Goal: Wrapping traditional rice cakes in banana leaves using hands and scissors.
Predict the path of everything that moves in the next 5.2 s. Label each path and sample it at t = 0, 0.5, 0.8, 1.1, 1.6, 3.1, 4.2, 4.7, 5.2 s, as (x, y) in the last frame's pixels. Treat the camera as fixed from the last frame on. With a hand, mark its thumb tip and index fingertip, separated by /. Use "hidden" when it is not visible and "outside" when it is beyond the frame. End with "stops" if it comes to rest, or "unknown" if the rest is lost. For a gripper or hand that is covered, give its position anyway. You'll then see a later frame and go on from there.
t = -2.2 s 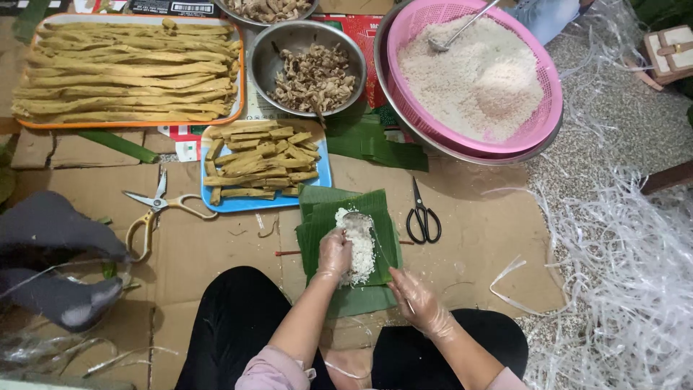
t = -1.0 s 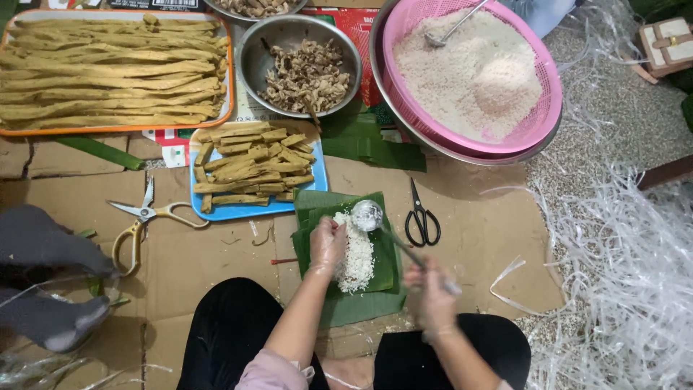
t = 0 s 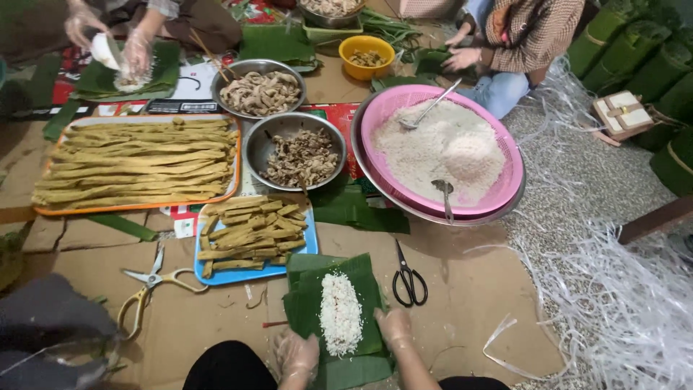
banana leaf wrap with rice: (339, 319) (343, 327) (344, 332) (346, 342) (349, 344) (337, 333) (326, 333) (329, 338) (331, 339)
left hand: (311, 334)/(287, 329) (316, 329)/(311, 335) (319, 334)/(315, 337) (323, 335)/(316, 347) (324, 328)/(324, 337) (332, 332)/(334, 344) (315, 335)/(316, 347) (313, 344)/(319, 342) (323, 350)/(327, 334)
right hand: (377, 315)/(386, 320) (374, 324)/(375, 321) (373, 318)/(382, 313) (403, 318)/(390, 323) (377, 336)/(372, 333) (342, 337)/(327, 316) (327, 354)/(319, 321) (326, 363)/(316, 327) (330, 367)/(325, 324)

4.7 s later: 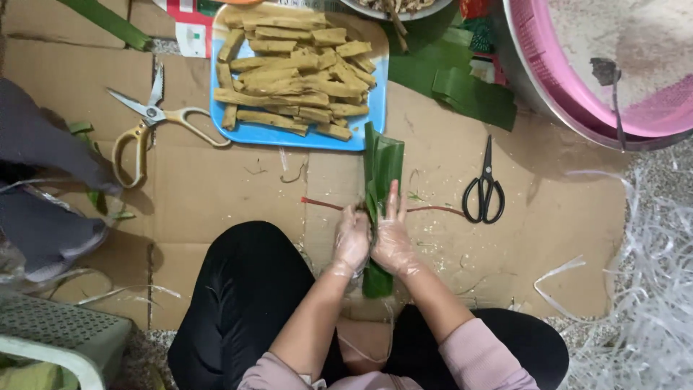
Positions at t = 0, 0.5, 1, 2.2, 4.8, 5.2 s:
banana leaf wrap with rice: (381, 210) (383, 211) (382, 210) (382, 208) (394, 187) (377, 181)
red tie string: (417, 209) (417, 209) (417, 209) (349, 207) hidden hidden
left hand: (363, 213)/(368, 210) (372, 221)/(381, 205) (373, 211)/(381, 209) (393, 224)/(371, 189) unknown
right hand: (370, 232)/(368, 192) (371, 234)/(379, 192) (391, 248)/(382, 189) (396, 219)/(401, 201) (375, 205)/(374, 197) (362, 198)/(360, 197)

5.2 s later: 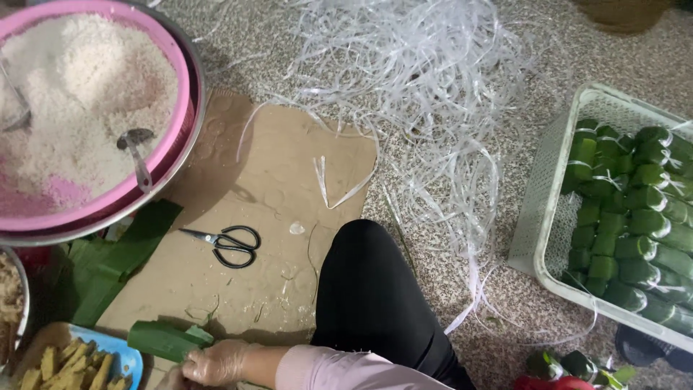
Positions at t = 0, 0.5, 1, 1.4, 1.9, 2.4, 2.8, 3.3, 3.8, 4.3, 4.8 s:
banana leaf wrap with rice: (188, 350) (183, 342) (226, 317) (216, 334) (207, 327) (208, 321) (223, 326) (216, 341) (214, 335) (208, 340) (215, 334)
red tie string: hidden hidden hidden (200, 315) (205, 311) (210, 307) (210, 305) (198, 338) (207, 343) (201, 340) (213, 335)
right hand: (196, 372)/(198, 370) (189, 362)/(182, 364) (223, 321)/(232, 312) (204, 328)/(210, 320) (201, 298)/(214, 295) (207, 277)/(214, 277) (217, 318)/(219, 310) (224, 335)/(215, 332) (216, 344)/(208, 344) (206, 336)/(202, 336) (219, 331)/(224, 321)

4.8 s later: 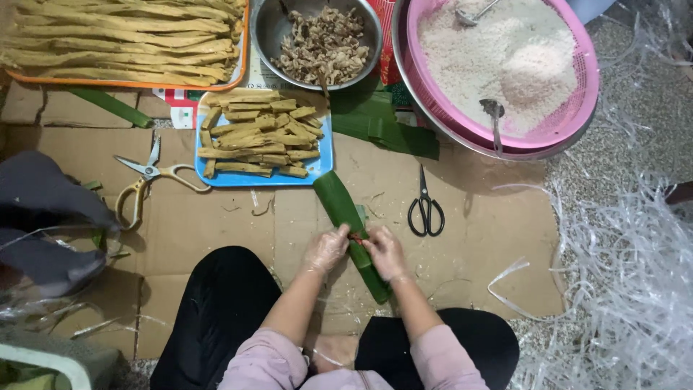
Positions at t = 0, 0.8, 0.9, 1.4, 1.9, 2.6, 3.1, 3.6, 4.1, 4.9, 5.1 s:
banana leaf wrap with rice: (353, 237) (355, 241) (354, 240) (377, 231) (365, 291) (363, 315) (365, 313) (365, 276) (369, 276) (373, 271) (374, 270)
black scissors: (424, 204) (424, 204) (424, 204) (424, 204) (424, 204) (424, 204) (427, 206) (443, 272) (425, 286) (421, 275) (421, 275)
red tie string: (355, 237) (351, 245) (351, 245) (363, 254) hidden hidden hidden hidden hidden hidden hidden
left hand: (344, 240)/(343, 234) (367, 283)/(364, 283) (361, 285)/(360, 288) (358, 278)/(357, 284) (339, 291)/(331, 272) (348, 325)/(364, 288) (350, 328)/(376, 302) (371, 285)/(377, 272) (374, 279)/(384, 266) (387, 283)/(385, 263) (387, 282)/(384, 263)
right hand: (361, 241)/(369, 242) (345, 252)/(358, 250) (341, 242)/(359, 234) (360, 250)/(373, 235) (355, 305)/(366, 270) (410, 338)/(414, 282) (426, 217)/(433, 217) (433, 282)/(435, 274) (415, 340)/(431, 283) (405, 311)/(425, 268) (407, 299)/(427, 279)

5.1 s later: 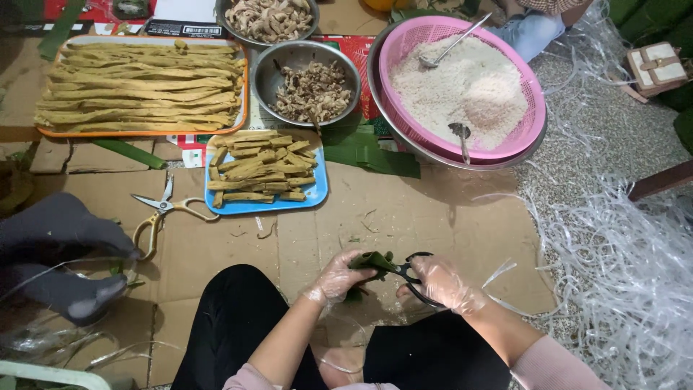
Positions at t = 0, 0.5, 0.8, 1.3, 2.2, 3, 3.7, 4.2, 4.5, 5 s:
banana leaf wrap with rice: (365, 270) (364, 269) (362, 267) (359, 276) (356, 271) (357, 279) (353, 297) (354, 286) stops
black scissors: (408, 273) (400, 271) (400, 271) (395, 269) (407, 287) (403, 248) stops
left hand: (378, 279)/(373, 263) (378, 279)/(376, 262) (378, 277)/(376, 264) (378, 275)/(375, 258) (373, 275)/(376, 261) (366, 285)/(369, 266) (370, 299)/(368, 282) (361, 301)/(356, 265) (362, 306)/(358, 269) (356, 308)/(354, 266)
right hand: (397, 294)/(413, 276) (385, 294)/(408, 274) (397, 288)/(410, 272) (397, 292)/(403, 263) (399, 322)/(420, 286) (406, 259)/(418, 258) (347, 272)/(344, 274) (369, 307)/(363, 258) (382, 311)/(365, 262) (360, 298)/(353, 273)

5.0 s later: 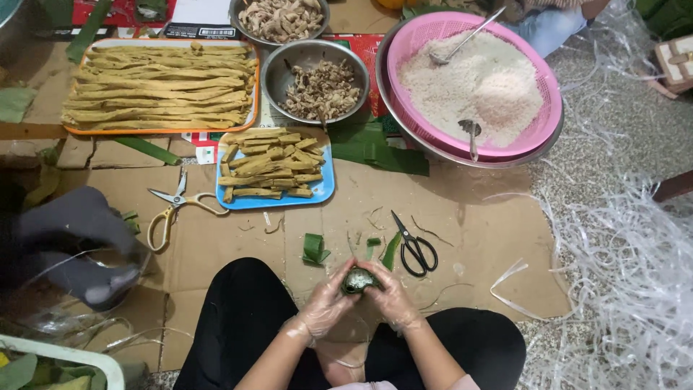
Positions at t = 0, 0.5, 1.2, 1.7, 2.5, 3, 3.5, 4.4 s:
banana leaf wrap with rice: (358, 282) (358, 274) (357, 266) (357, 267) (356, 267) (357, 268) stops
left hand: (358, 299)/(356, 258) (354, 274)/(357, 258) (350, 268)/(352, 248) (351, 270)/(353, 249) (349, 277)/(341, 255) (357, 287)/(348, 258) (351, 295)/(351, 255) (357, 270)/(354, 252)
right hand: (362, 289)/(356, 265) (360, 270)/(357, 262) (357, 261)/(354, 256) (356, 265)/(354, 257) (358, 264)/(354, 256) (361, 266)/(357, 256) (358, 265)/(352, 262) (371, 271)/(360, 263)

